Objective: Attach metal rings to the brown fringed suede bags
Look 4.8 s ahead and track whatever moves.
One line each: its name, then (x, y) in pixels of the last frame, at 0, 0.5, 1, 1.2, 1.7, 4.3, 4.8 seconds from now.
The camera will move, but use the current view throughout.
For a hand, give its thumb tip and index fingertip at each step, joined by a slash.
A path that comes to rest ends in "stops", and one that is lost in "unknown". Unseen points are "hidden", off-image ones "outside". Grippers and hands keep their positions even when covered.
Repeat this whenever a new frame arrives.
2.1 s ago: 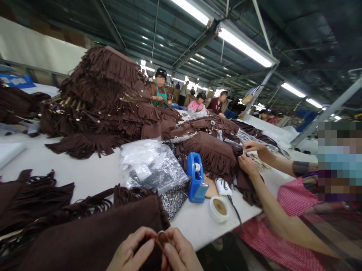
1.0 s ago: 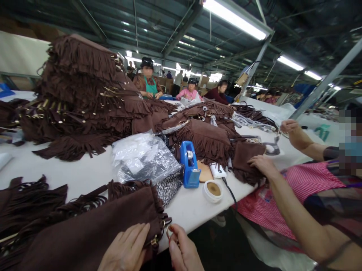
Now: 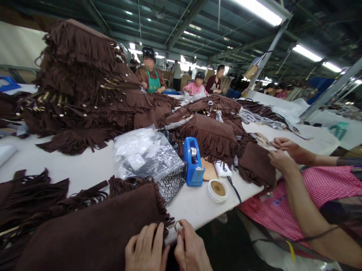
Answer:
brown fringed suede bag: (93, 226) (86, 232) (85, 233) (84, 232) (79, 242) (73, 239) (73, 239)
gold metal ring: (179, 227) (163, 215) (158, 218) (156, 221) (161, 222) hidden hidden
gold-tipped suede zipper pull: hidden hidden hidden hidden hidden outside (14, 231)
left hand: (161, 244)/(160, 229) (152, 233)/(157, 227) (151, 228)/(155, 229) (149, 223)/(152, 225) (98, 268)/(116, 229) unknown
right hand: (180, 237)/(180, 221) (168, 223)/(162, 218) (164, 226)/(158, 216) (164, 229)/(157, 219) (160, 229)/(159, 222) outside (30, 222)/(27, 238)

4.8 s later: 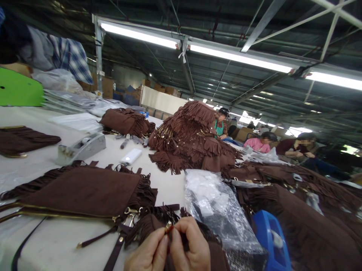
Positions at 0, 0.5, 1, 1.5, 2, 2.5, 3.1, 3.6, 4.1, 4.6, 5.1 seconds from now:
gold-tipped suede zipper pull: (169, 227) (173, 235) (174, 241) (171, 242) (170, 241) (169, 241) (167, 243) (166, 246) (166, 245) (157, 242) (157, 250)
right hand: (177, 228)/(172, 239) (180, 238)/(171, 242) (180, 242)/(173, 244) (177, 240)/(172, 242) (174, 239)/(171, 244) (173, 241)/(165, 243) (172, 240)/(167, 248) (170, 248)/(162, 257) (171, 247)/(167, 257) (162, 246)/(160, 236) (165, 235)/(161, 248)

